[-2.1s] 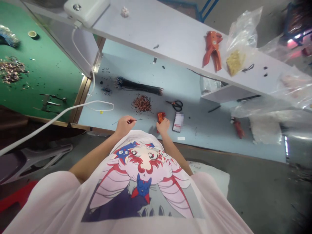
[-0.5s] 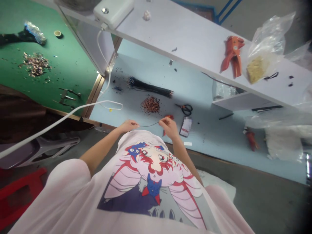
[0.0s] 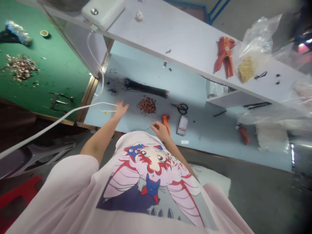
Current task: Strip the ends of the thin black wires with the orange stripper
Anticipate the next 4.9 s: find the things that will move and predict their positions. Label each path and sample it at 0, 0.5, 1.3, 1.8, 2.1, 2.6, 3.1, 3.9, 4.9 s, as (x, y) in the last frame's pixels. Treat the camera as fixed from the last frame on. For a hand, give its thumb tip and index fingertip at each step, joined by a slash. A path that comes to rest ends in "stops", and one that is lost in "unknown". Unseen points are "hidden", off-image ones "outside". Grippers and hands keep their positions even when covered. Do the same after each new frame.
orange wire stripper: (166, 122) (166, 122) (167, 121) (166, 123) (166, 125) (169, 136) (174, 139) (171, 139) (185, 122)
thin black wire: (145, 130) (145, 126) (116, 114) (138, 118) (132, 119) (133, 119) (135, 121) (134, 123) (131, 123)
left hand: (128, 105)/(127, 104) (145, 123)/(145, 126) (119, 115)/(121, 113) (146, 118)/(146, 117) (143, 118)/(143, 117) (144, 116)/(145, 116) (147, 118)/(148, 118) (148, 120)/(150, 120) (148, 124)/(150, 123)
right hand: (152, 127)/(152, 128) (150, 123)/(149, 125) (159, 125)/(160, 121) unknown

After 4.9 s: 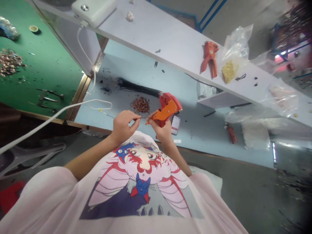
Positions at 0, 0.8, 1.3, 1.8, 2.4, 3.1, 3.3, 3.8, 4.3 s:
orange wire stripper: (167, 110) (156, 104) (150, 122) (146, 124) (148, 125) (150, 119) (157, 113) (153, 123) (148, 125)
left hand: (139, 120)/(141, 120) (129, 113)/(129, 112) (134, 114)/(136, 114) (133, 115)/(136, 115) (134, 115)/(137, 116) (130, 113)/(132, 114) (128, 112)/(130, 112) (133, 117)/(135, 116) (135, 123)/(137, 122)
right hand: (149, 120)/(152, 117) (150, 113)/(154, 110) (150, 138)/(145, 131) (146, 138)/(143, 132) (146, 136)/(144, 135) (150, 127)/(146, 125) (154, 121)/(156, 119) (153, 125)/(156, 120) (145, 120)/(142, 122)

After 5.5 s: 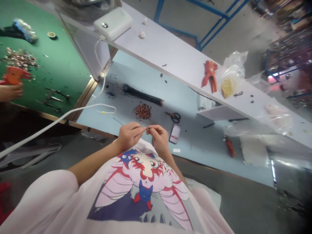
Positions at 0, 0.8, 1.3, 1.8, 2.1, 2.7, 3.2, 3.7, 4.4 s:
thin black wire: (132, 129) (140, 127) (149, 125) (149, 124) (152, 126) (156, 119) (155, 118) (139, 128) (125, 126)
left hand: (142, 131)/(146, 130) (128, 129)/(131, 129) (126, 130)/(129, 130) (128, 128)/(128, 133) (129, 129)/(130, 130) (139, 134)/(139, 139) (138, 133)/(138, 138) (126, 134)/(125, 136) (131, 127)/(130, 129)
right hand: (150, 129)/(149, 128) (166, 126)/(164, 125) (174, 123)/(172, 122) (175, 121)/(174, 120) (179, 122)/(178, 122) (145, 130)/(144, 131) (141, 130)/(141, 133) (158, 121)/(158, 124) (152, 137)/(158, 132)

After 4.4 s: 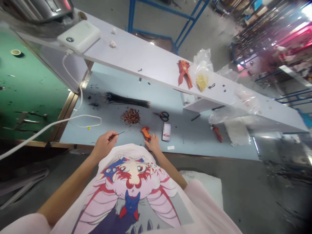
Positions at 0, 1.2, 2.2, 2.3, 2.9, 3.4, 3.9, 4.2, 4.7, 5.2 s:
orange wire stripper: (146, 133) (142, 133) (138, 132) (140, 136) (130, 137) (144, 131) (140, 128) (141, 129) (139, 129) (144, 132)
thin black wire: (112, 136) (119, 143) (111, 146) (113, 145) (119, 142) (124, 139) (121, 137) (119, 129) (117, 125) (114, 129)
left hand: (119, 136)/(119, 138) (123, 143)/(123, 144) (117, 145)/(118, 146) (119, 144)/(120, 145) (118, 143)/(120, 143) (124, 141)/(126, 140) (125, 135)/(126, 137) (124, 127)/(125, 128) (124, 125)/(123, 126) (123, 128)/(123, 128)
right hand: (145, 140)/(150, 134) (145, 141)/(147, 133) (142, 140)/(143, 131) (144, 143)/(145, 135) (137, 141)/(135, 134) (144, 136)/(143, 133) (139, 135)/(138, 129) (139, 136)/(137, 129) (137, 135)/(136, 130) (141, 140)/(139, 135)

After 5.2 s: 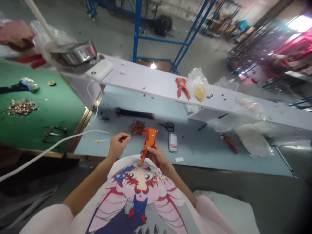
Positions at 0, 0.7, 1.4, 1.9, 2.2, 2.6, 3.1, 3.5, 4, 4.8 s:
thin black wire: (122, 138) (122, 142) (123, 140) (124, 140) (122, 140) (116, 143) (128, 150) (126, 150) (127, 149) (121, 139)
left hand: (130, 138)/(130, 137) (132, 138)/(132, 139) (133, 137)/(134, 137) (133, 137)/(135, 136) (131, 139)/(133, 138) (133, 142)/(135, 141) (140, 145)/(144, 145) (140, 145)/(144, 146) (140, 144)/(144, 146) (125, 140)/(127, 138)
right hand: (147, 147)/(145, 143) (145, 152)/(141, 149) (146, 153)/(140, 150) (147, 153)/(141, 150) (147, 154)/(142, 150) (147, 155)/(143, 149) (149, 156)/(143, 153) (148, 153)/(145, 153) (147, 151)/(146, 154) (144, 141)/(144, 144)

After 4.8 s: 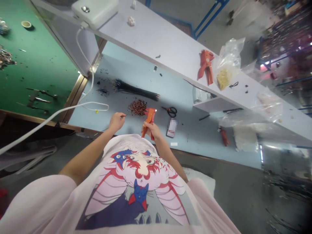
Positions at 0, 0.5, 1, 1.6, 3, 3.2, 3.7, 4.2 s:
orange wire stripper: (149, 120) (145, 132) (144, 124) (153, 130) (153, 132) (153, 132) (152, 132) (153, 127)
thin black wire: (119, 116) (123, 127) (122, 123) (120, 121) (119, 123) stops
left hand: (124, 118)/(126, 116) (126, 128)/(127, 128) (128, 122)/(128, 122) (134, 121)/(136, 120) (138, 124)/(140, 123) (138, 124)/(140, 123) (137, 125)/(139, 124) (133, 123)/(136, 122)
right hand: (144, 123)/(144, 126) (149, 137)/(150, 133) (142, 129)/(140, 126) (153, 140)/(147, 134) (153, 141)/(148, 141) (152, 141)/(148, 141) (148, 141)/(151, 145) (153, 134)/(149, 134)

